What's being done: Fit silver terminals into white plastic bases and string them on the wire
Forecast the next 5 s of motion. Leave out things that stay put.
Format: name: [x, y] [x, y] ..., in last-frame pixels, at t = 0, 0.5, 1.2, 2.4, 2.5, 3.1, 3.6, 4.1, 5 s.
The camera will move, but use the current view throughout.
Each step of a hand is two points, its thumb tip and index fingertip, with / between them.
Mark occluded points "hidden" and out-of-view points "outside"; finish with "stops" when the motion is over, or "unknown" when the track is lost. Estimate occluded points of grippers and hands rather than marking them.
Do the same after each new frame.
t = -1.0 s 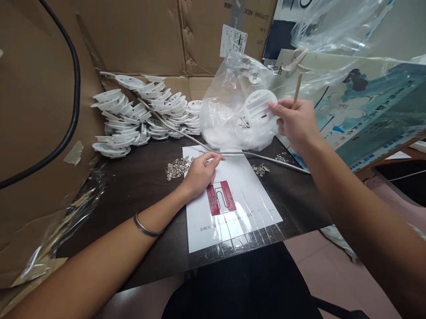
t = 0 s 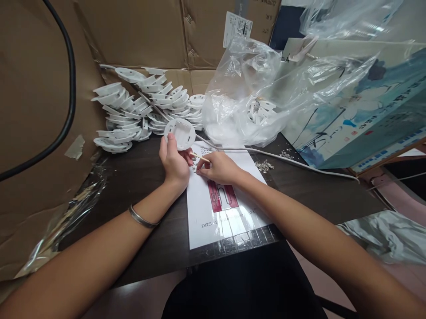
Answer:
round white plastic base: [180, 134] [207, 145] [220, 151] [219, 153] stops
thin wooden stick: [202, 159] [246, 143] [258, 138] [250, 144] [251, 143] [248, 143] [247, 142] [243, 142] [241, 142]
left hand: [171, 130]/[178, 142] [203, 139]/[205, 149] [223, 149]/[223, 153] [219, 150]/[219, 150] [221, 152]/[219, 151] [221, 155]/[225, 159] stops
right hand: [200, 172]/[198, 173] [229, 143]/[229, 146] [235, 136]/[235, 139] [230, 143]/[231, 148] [230, 142]/[232, 148] [226, 146]/[231, 152] [228, 145]/[234, 152] [230, 150]/[236, 155] [227, 151]/[235, 153]

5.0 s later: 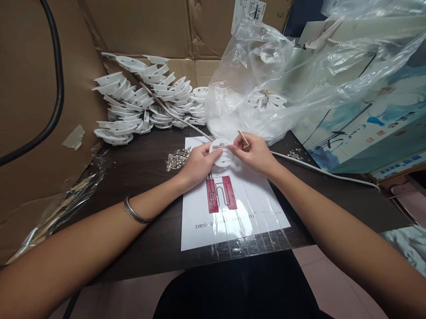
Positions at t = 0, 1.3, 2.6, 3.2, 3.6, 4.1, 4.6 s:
right hand: [228, 148]/[236, 151] [234, 150]/[238, 153] [231, 150]/[240, 154] [231, 143]/[239, 150] [229, 147]/[237, 151] [225, 152]/[231, 153] [233, 135]/[230, 147]

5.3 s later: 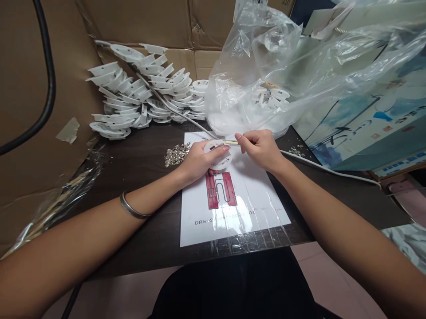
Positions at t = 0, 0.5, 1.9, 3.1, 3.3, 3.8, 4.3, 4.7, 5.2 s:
thin wooden stick: [233, 143] [231, 144] [229, 147] [268, 138] [265, 137] [260, 133] [259, 131] [250, 136] [253, 135]
left hand: [233, 147]/[229, 153] [231, 149]/[224, 157] [228, 145]/[230, 148] [225, 140]/[227, 149] stops
right hand: [236, 135]/[245, 155] [234, 138]/[254, 150] [227, 141]/[248, 153] [264, 158]/[263, 156] [264, 156]/[263, 158] [253, 147]/[255, 150] [238, 144]/[237, 147] [234, 144]/[229, 145] [244, 143]/[240, 146]

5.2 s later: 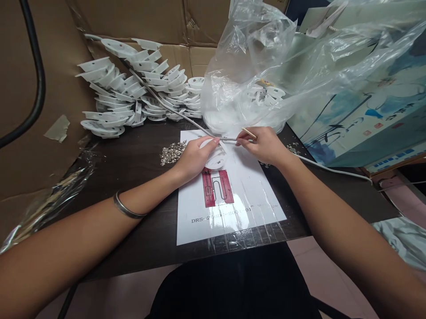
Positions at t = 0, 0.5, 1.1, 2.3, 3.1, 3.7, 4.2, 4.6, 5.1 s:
thin wooden stick: [250, 134] [230, 144] [258, 133] [253, 134] [249, 140] [239, 152] [237, 157] [235, 151] [237, 140]
right hand: [240, 142]/[237, 144] [234, 145]/[226, 142] [252, 138]/[250, 146] [244, 138]/[249, 146] [226, 144]/[221, 148] [237, 153]/[220, 154] [238, 152]/[221, 155] [225, 153]/[221, 151] [218, 154]/[228, 151]

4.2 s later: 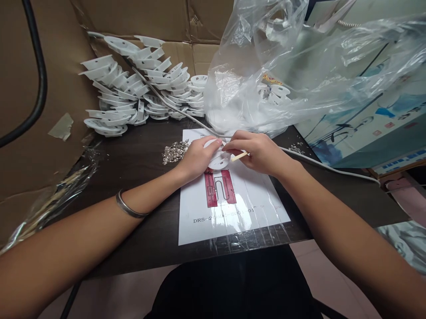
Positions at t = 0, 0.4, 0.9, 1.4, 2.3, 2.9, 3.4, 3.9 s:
thin wooden stick: [240, 156] [238, 151] [240, 139] [239, 140] [237, 146] [237, 145] [239, 143] [257, 135]
left hand: [222, 139]/[226, 147] [222, 139]/[226, 148] [225, 142]/[228, 145] [226, 144]/[227, 145] [224, 148]/[226, 146] [224, 148]/[226, 146] [227, 149]/[227, 146] [229, 152]/[226, 145]
right hand: [241, 152]/[223, 154] [228, 152]/[224, 150] [221, 153]/[231, 150] [225, 148]/[230, 151] [229, 151]/[237, 158] [229, 148]/[237, 158] [229, 145]/[238, 158] [244, 124]/[239, 146]

